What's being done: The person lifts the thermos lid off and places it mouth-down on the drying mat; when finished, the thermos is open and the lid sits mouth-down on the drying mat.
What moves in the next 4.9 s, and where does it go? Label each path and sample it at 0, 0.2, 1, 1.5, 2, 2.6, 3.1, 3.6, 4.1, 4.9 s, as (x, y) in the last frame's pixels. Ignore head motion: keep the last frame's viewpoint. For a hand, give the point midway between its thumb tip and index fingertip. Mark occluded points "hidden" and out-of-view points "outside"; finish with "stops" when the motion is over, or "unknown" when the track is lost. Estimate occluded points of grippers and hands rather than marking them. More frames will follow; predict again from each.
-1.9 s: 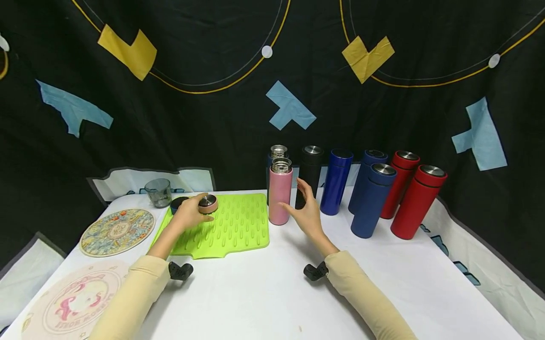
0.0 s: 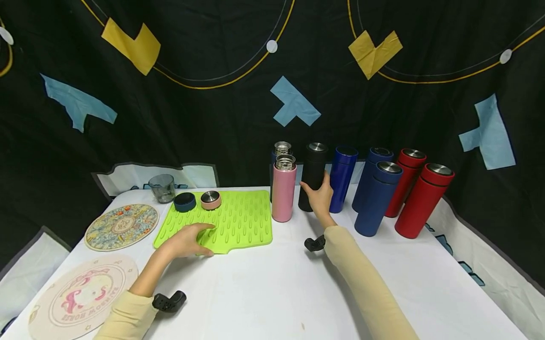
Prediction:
black thermos body: (313, 180) (313, 181) (314, 185) (300, 184) (288, 208) (284, 212) (289, 205) (293, 208) (293, 203) (298, 207)
black thermos lid with steel top: (317, 150) (317, 151) (312, 149) (271, 166) (246, 204) (239, 208) (242, 199) (248, 204) (245, 198) (249, 203)
left hand: (209, 239) (209, 239) (226, 207) (238, 183) (248, 205) (239, 208) (240, 199) (242, 205) (239, 195) (243, 202)
right hand: (305, 175) (305, 175) (305, 175) (289, 184) (272, 205) (270, 213) (272, 205) (278, 208) (277, 202) (281, 207)

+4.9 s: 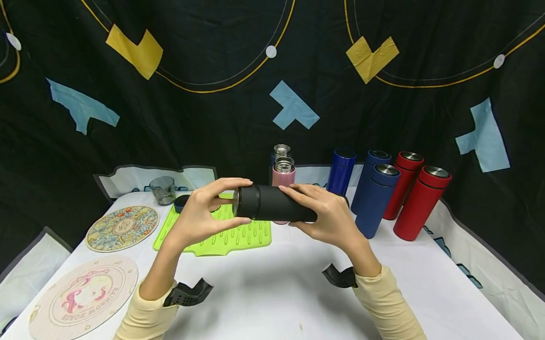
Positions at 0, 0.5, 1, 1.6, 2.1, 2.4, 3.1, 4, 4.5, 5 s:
black thermos lid with steel top: (247, 202) (247, 204) (247, 201) (247, 204) (248, 200) (246, 199) (245, 198) (244, 196) (232, 186) (223, 188)
left hand: (242, 202) (244, 204) (241, 200) (242, 203) (242, 199) (241, 198) (241, 199) (237, 197) (227, 187) (219, 187)
right hand: (279, 207) (280, 208) (278, 209) (280, 209) (280, 205) (280, 204) (281, 204) (282, 201) (288, 198) (292, 195)

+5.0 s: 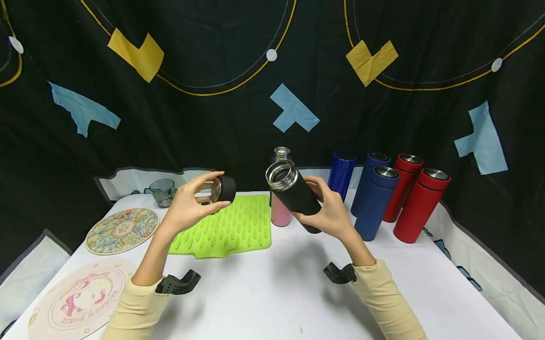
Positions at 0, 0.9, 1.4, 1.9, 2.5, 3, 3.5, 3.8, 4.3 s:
black thermos body: (297, 197) (283, 211) (280, 210) (282, 209) (284, 208) (287, 214) stops
black thermos lid with steel top: (224, 190) (231, 196) (235, 200) (236, 202) stops
left hand: (219, 189) (229, 195) (232, 198) (232, 200) (233, 201) (230, 206) (223, 230) (212, 241) (209, 246)
right hand: (292, 197) (278, 210) (276, 212) (278, 208) (280, 205) (281, 213) (302, 211) (322, 197) (338, 177)

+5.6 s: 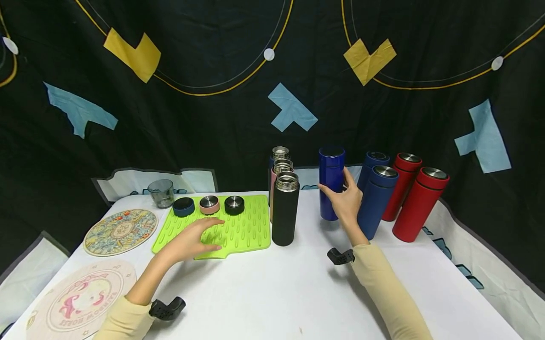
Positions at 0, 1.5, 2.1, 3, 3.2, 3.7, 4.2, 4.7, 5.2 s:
glossy blue thermos body: (331, 190) (304, 205) (294, 219) (299, 216) (301, 214) (304, 209) (299, 215) stops
glossy blue thermos lid: (332, 156) (271, 194) (258, 217) (255, 213) (256, 211) (256, 205) (258, 211) stops
left hand: (217, 233) (261, 203) (261, 220) (256, 214) (255, 210) (253, 202) (254, 211) (251, 203) (253, 209)
right hand: (324, 175) (289, 204) (277, 219) (278, 218) (277, 216) (276, 213) (281, 218) (278, 214) (280, 218)

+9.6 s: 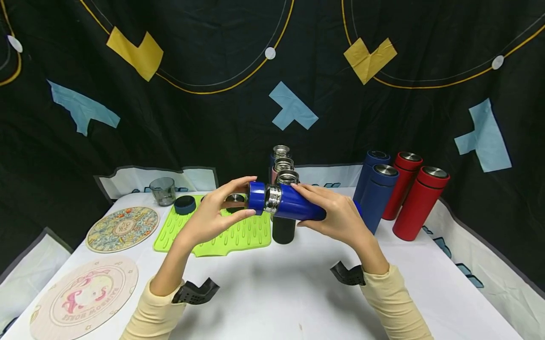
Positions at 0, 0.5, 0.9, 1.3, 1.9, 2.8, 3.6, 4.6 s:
glossy blue thermos body: (305, 204) (317, 184) (325, 181) (320, 183) (309, 180) stops
glossy blue thermos lid: (256, 196) (245, 192) (243, 198) (250, 198) (258, 202) stops
left hand: (249, 195) (238, 191) (239, 196) (247, 195) (255, 199) (254, 198) (253, 203) (210, 232)
right hand: (290, 206) (308, 185) (316, 176) (314, 175) (305, 172) (300, 171) (304, 179) (349, 195)

